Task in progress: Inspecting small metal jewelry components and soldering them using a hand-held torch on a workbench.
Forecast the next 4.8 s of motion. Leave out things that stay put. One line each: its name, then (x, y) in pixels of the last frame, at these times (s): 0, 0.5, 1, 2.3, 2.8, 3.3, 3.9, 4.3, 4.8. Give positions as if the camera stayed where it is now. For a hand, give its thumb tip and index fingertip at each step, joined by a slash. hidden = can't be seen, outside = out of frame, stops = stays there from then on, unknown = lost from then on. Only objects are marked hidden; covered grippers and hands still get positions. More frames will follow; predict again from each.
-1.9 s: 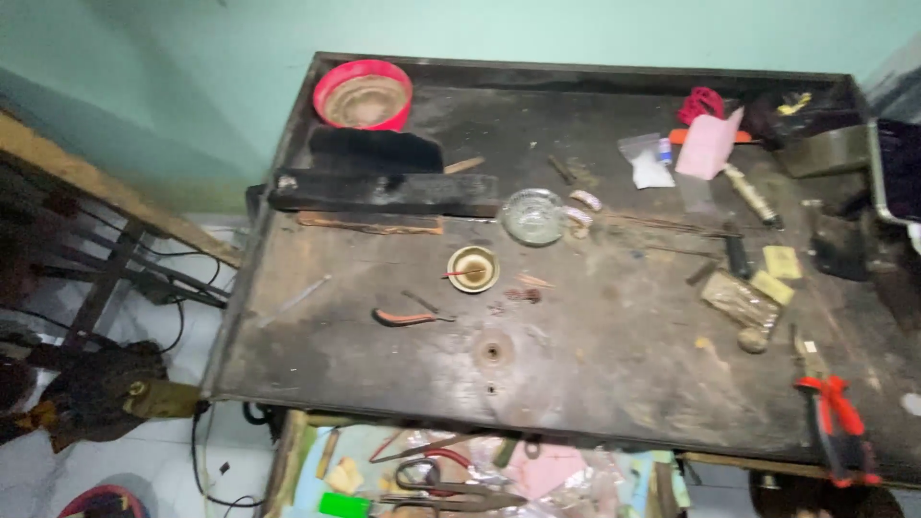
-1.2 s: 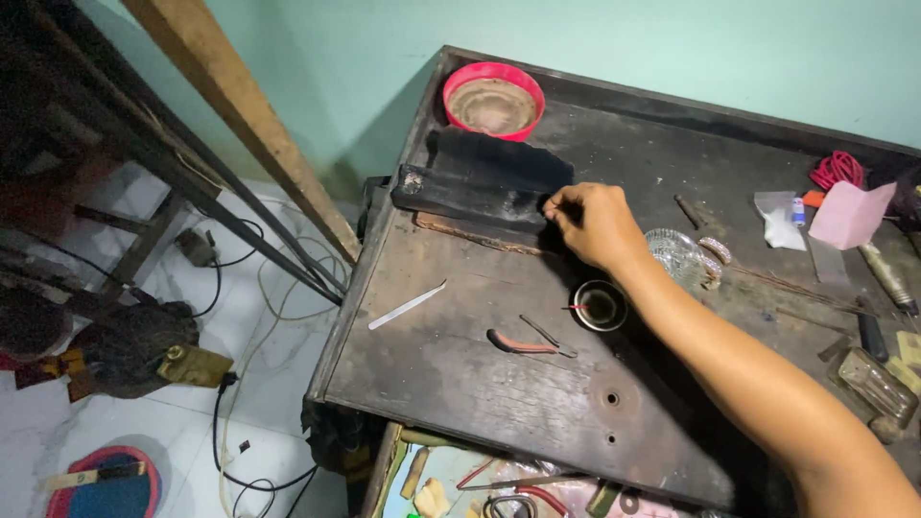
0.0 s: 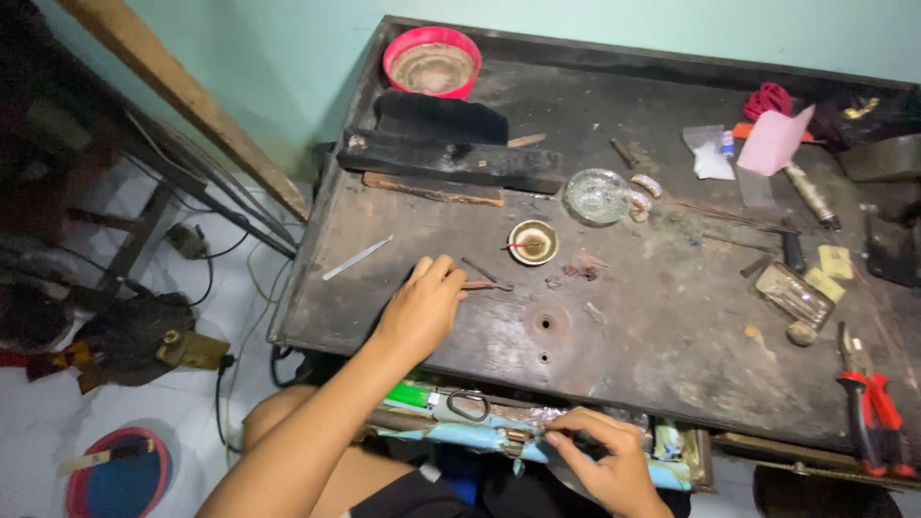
metal soldering torch with hose: hidden hidden hidden (154, 345) (259, 343) (330, 328) (350, 295) (352, 219) (359, 220)
small flux bowl with red brush: (532, 242) (532, 242) (532, 242) (532, 242) (531, 242) (550, 240) (666, 285) stops
small orange-handled pliers: (472, 285) (611, 359) (604, 357) stops
thin metal file: (479, 269) (619, 333) hidden hidden hidden hidden (616, 335) stops
long black charcoal block: (452, 160) (452, 160) (452, 160) (452, 160) (452, 160) (452, 160) (452, 160) (452, 160) (441, 178)
left hand: (463, 293)/(456, 291) (598, 357)/(593, 342) (218, 247)/(219, 230) (204, 386)/(249, 383) (309, 399)/(339, 402) (368, 388)/(391, 397) (381, 348)/(375, 362) (348, 268)/(338, 269) (342, 273)/(343, 275)
right hand: (550, 432)/(549, 431) (621, 400)/(608, 401) (481, 107)/(490, 92) (425, 152)/(433, 117) (515, 252)/(531, 200) (540, 272)/(560, 211) (644, 322)/(680, 243) (483, 125)/(492, 109) (483, 131)/(475, 119)

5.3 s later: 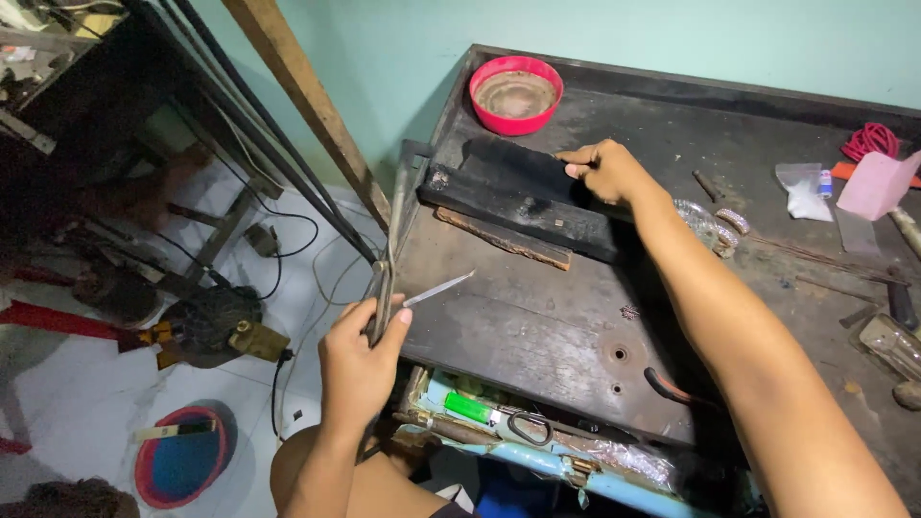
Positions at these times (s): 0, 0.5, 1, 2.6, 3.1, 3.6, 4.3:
metal soldering torch with hose: (391, 259) (442, 332) (484, 334) (596, 392) (600, 384) (575, 395) (579, 403)
green lighter: (471, 409) (471, 409) hidden hidden hidden hidden (570, 323)
long black charcoal block: (521, 210) (496, 248) (513, 252) stops
blackened clay tile: (522, 173) (493, 210) (502, 212) stops
left hand: (406, 317)/(402, 302) (452, 388)/(475, 366) (498, 390)/(507, 385) unknown
right hand: (565, 172)/(559, 160) (540, 197)/(526, 185) (575, 326)/(552, 319) (580, 464)/(568, 431) (578, 461)/(569, 429) (558, 476)/(589, 407) (555, 482)/(594, 412)

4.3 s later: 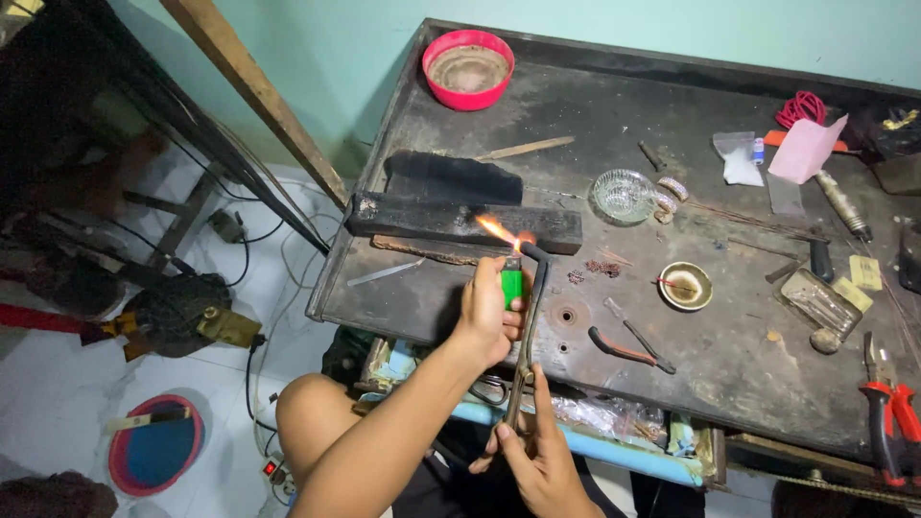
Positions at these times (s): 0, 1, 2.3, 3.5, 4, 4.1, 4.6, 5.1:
metal soldering torch with hose: (525, 360) (459, 321) (466, 307) stops
left hand: (503, 262)/(528, 286) (454, 355)/(449, 323) stops
right hand: (503, 431)/(539, 367) (530, 414)/(548, 351) (598, 384)/(603, 371) stops

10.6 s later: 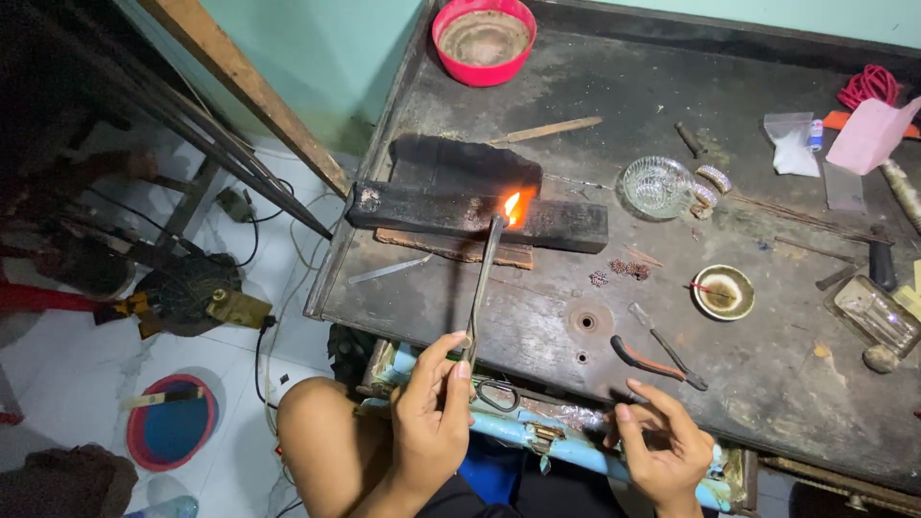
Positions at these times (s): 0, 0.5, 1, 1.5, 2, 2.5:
metal soldering torch with hose: (473, 321) (475, 320) (475, 318) (477, 318) (193, 215) (93, 272)
left hand: (462, 370)/(464, 336) (464, 370)/(466, 338) (465, 368)/(467, 335) (466, 365)/(468, 336) (206, 243)/(172, 221) (129, 275)/(100, 250)

